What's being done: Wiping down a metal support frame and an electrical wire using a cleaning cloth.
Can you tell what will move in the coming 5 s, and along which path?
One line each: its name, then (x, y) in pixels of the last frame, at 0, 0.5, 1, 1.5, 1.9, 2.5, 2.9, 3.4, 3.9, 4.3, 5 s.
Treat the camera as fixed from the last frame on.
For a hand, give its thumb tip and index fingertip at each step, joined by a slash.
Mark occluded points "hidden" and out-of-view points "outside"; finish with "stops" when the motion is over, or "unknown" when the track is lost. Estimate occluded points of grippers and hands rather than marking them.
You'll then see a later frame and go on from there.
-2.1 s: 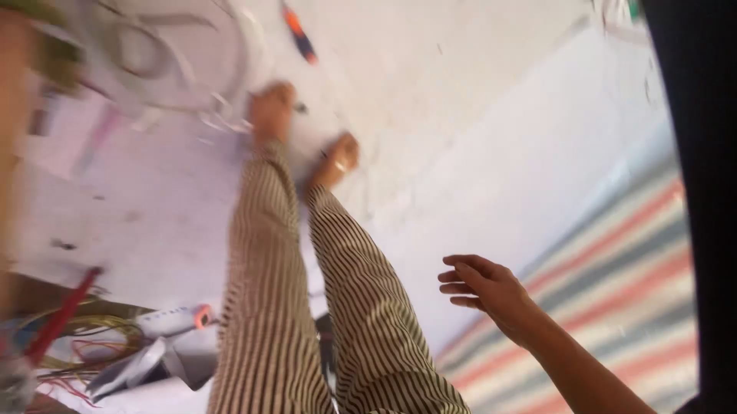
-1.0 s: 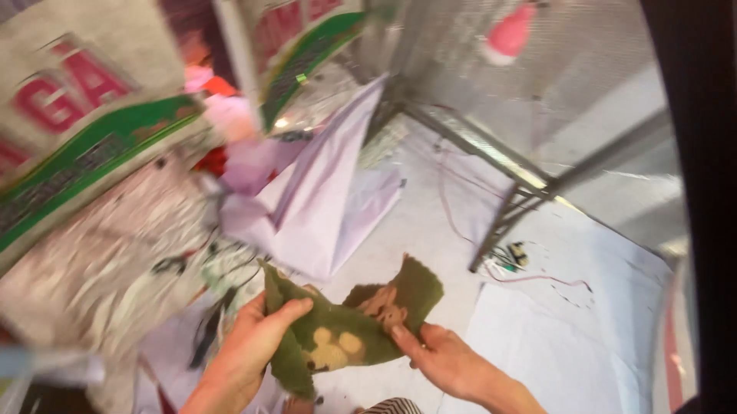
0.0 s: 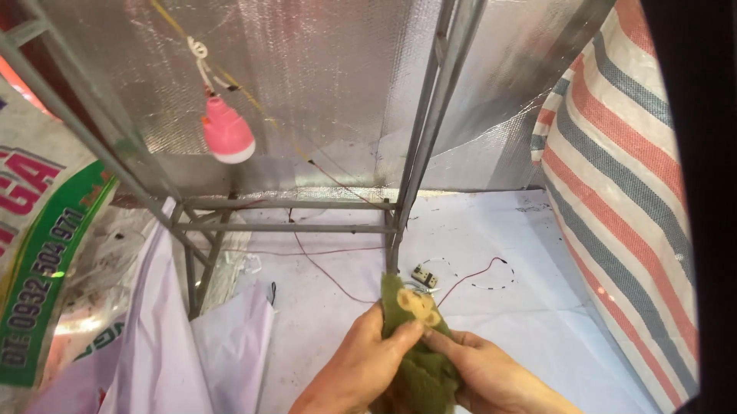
green patterned cleaning cloth: (415, 345) (402, 116) (430, 44) (467, 63) (449, 69) (445, 65) (426, 91) (425, 98) (433, 124) (451, 88) (435, 132)
left hand: (419, 321)/(430, 310) (401, 92)/(408, 91) outside (467, 22)/(472, 10) (449, 36)/(446, 51) (440, 45)/(447, 33) (433, 46)/(448, 36) (435, 54)/(448, 45) (434, 106)/(430, 112) (449, 55)/(440, 55) (439, 106)/(435, 102)
right hand: (422, 329)/(409, 340) (417, 92)/(413, 99) (417, 92)/(423, 92) (449, 131)/(449, 133) (454, 107)/(447, 108) (450, 123)/(446, 126) (451, 135)/(447, 142) (450, 126)/(447, 134) (454, 120)/(448, 129) (458, 133)/(453, 140) (468, 152)/(464, 158)

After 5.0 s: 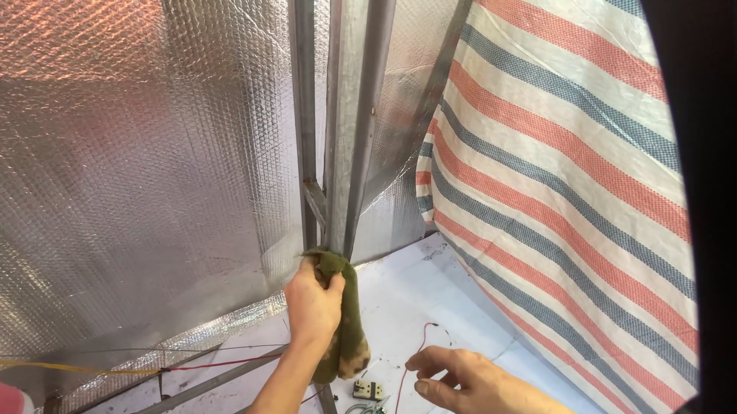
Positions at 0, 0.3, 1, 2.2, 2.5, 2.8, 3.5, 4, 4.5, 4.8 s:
green patterned cleaning cloth: (343, 310) (344, 307) (336, 316) (354, 176) (343, 122) (324, 91) (328, 98) (330, 152) (351, 105) (337, 80)
left hand: (336, 273)/(328, 264) (335, 270)/(327, 262) (329, 278)/(325, 265) (343, 104)/(331, 96) (315, 16)/(302, 13) (332, 104)/(312, 78) (337, 104)/(318, 84) (340, 156)/(321, 138) outside (353, 66)/(326, 34)
right hand: (417, 384)/(407, 373) (414, 383)/(404, 370) (338, 310)/(330, 269) (348, 204)/(363, 129) (342, 211)/(360, 134) (347, 239)/(346, 155) (354, 237)/(346, 183) (364, 245)/(350, 214) (369, 258)/(348, 234) (380, 259)/(353, 233)

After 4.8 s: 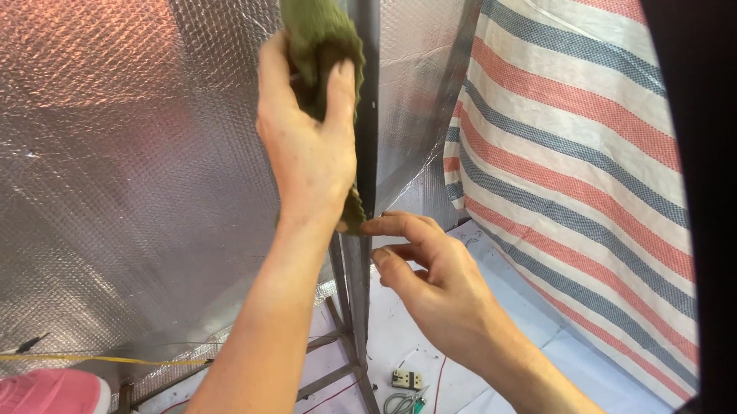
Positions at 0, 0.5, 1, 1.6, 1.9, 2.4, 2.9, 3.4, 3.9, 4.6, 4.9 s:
green patterned cleaning cloth: (325, 80) (326, 145) (327, 114) (331, 179) (335, 203) (333, 175) (329, 156) (334, 151) (334, 96) (333, 166) (338, 205)
left hand: (338, 64)/(308, 35) (341, 154)/(317, 128) (348, 108)/(324, 91) (349, 183)/(325, 161) (349, 210)/(338, 186) (337, 168)/(328, 143) (332, 153)/(320, 123) (333, 114)/(329, 106) (337, 68)/(332, 57) (350, 161)/(340, 149) (348, 193)/(344, 186)
right hand: (386, 257)/(359, 232) (373, 263)/(354, 240) (377, 270)/(353, 247) (377, 275)/(359, 256) (376, 277)/(354, 260) (386, 289)/(364, 269) (397, 288)/(374, 270) (394, 288)/(372, 270) (399, 287)/(371, 271) (386, 305)/(359, 297) (392, 311)/(367, 302)

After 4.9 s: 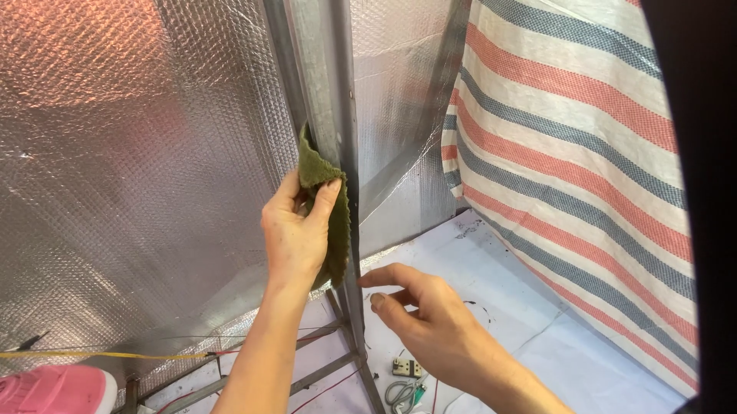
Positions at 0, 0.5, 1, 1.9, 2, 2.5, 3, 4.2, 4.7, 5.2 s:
green patterned cleaning cloth: (326, 195) (334, 269) (396, 395) outside outside outside (238, 394) (107, 393) (104, 384) (63, 379)
yellow electrical wire with hanging pink bulb: (69, 353) (69, 353) (69, 353) (69, 353) (69, 353) (69, 353) (69, 353) (45, 353) (39, 349) (10, 360)
left hand: (335, 183)/(331, 176) (319, 267)/(321, 237) (366, 320)/(355, 306) outside outside outside (66, 353)/(72, 346) (25, 332)/(75, 331) (28, 331)/(71, 329) outside/(18, 341)
right hand: (380, 296)/(356, 289) (407, 304)/(382, 294) (367, 352)/(363, 373) outside outside outside/(188, 413) (231, 352)/(224, 349) (104, 363)/(108, 341) (99, 361)/(103, 347) (64, 372)/(66, 357)

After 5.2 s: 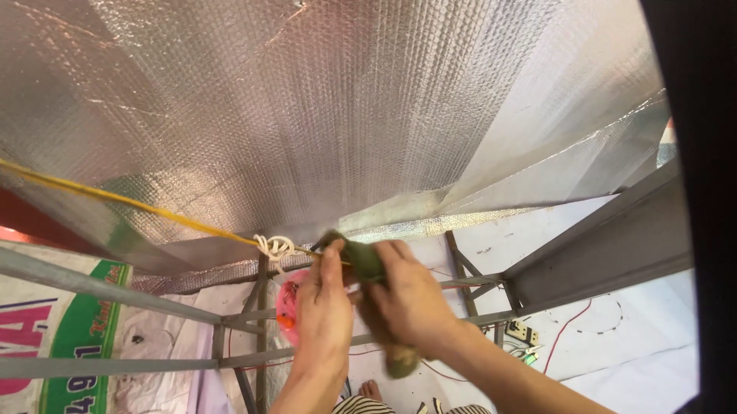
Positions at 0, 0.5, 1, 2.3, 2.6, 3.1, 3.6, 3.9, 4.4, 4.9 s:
green patterned cleaning cloth: (374, 293) (400, 303) (417, 309) (421, 319) (440, 327) (460, 304) (476, 313) (488, 309) (382, 325) (421, 337)
yellow electrical wire with hanging pink bulb: (317, 254) (316, 261) (319, 265) (330, 275) (330, 261) (346, 264) (345, 261) (341, 258) (338, 265) (393, 264)
left hand: (328, 251)/(344, 241) (319, 256)/(349, 253) (325, 260)/(357, 260) (356, 275)/(369, 268) (364, 267)/(371, 257) (371, 273)/(391, 272) (363, 269)/(375, 265) (354, 267)/(370, 261) (357, 262)/(371, 272) (393, 266)/(404, 264)
right hand: (376, 286)/(373, 270) (404, 287)/(408, 278) (421, 295)/(423, 285) (427, 299)/(429, 280) (461, 301)/(467, 291) (478, 289)/(469, 292) (413, 365)/(460, 347) (479, 252)/(487, 265) (371, 306)/(379, 278) (406, 289)/(422, 283)

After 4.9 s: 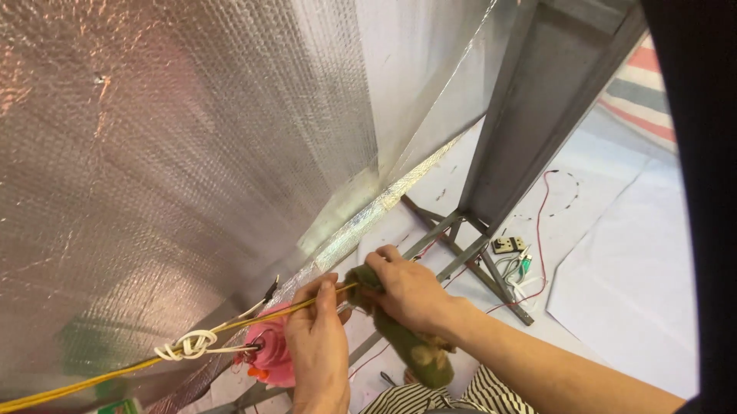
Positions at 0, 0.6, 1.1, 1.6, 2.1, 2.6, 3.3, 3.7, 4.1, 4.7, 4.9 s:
green patterned cleaning cloth: (397, 328) (386, 338) (375, 352) (401, 333) (413, 293) (517, 226) (670, 24) (621, 75) outside (642, 59) (626, 84)
yellow electrical wire with hanging pink bulb: (288, 309) (287, 316) (282, 314) (272, 328) (257, 334) (252, 302) (345, 265) stops
left hand: (326, 288)/(337, 278) (320, 301)/(339, 292) (323, 295)/(340, 291) (321, 303)/(343, 295) (315, 303)/(330, 290) (321, 285)/(307, 282) (533, 212)/(538, 214) (666, 78)/(610, 85) outside (662, 82)/(637, 40) (635, 107)/(611, 74)
right hand: (361, 293)/(373, 277) (359, 304)/(363, 287) (347, 320)/(352, 290) (382, 299)/(380, 282) (415, 286)/(414, 241) (538, 194)/(573, 172) outside (675, 43)/(692, 39) outside (681, 46)/(687, 24) (666, 70)/(690, 32)

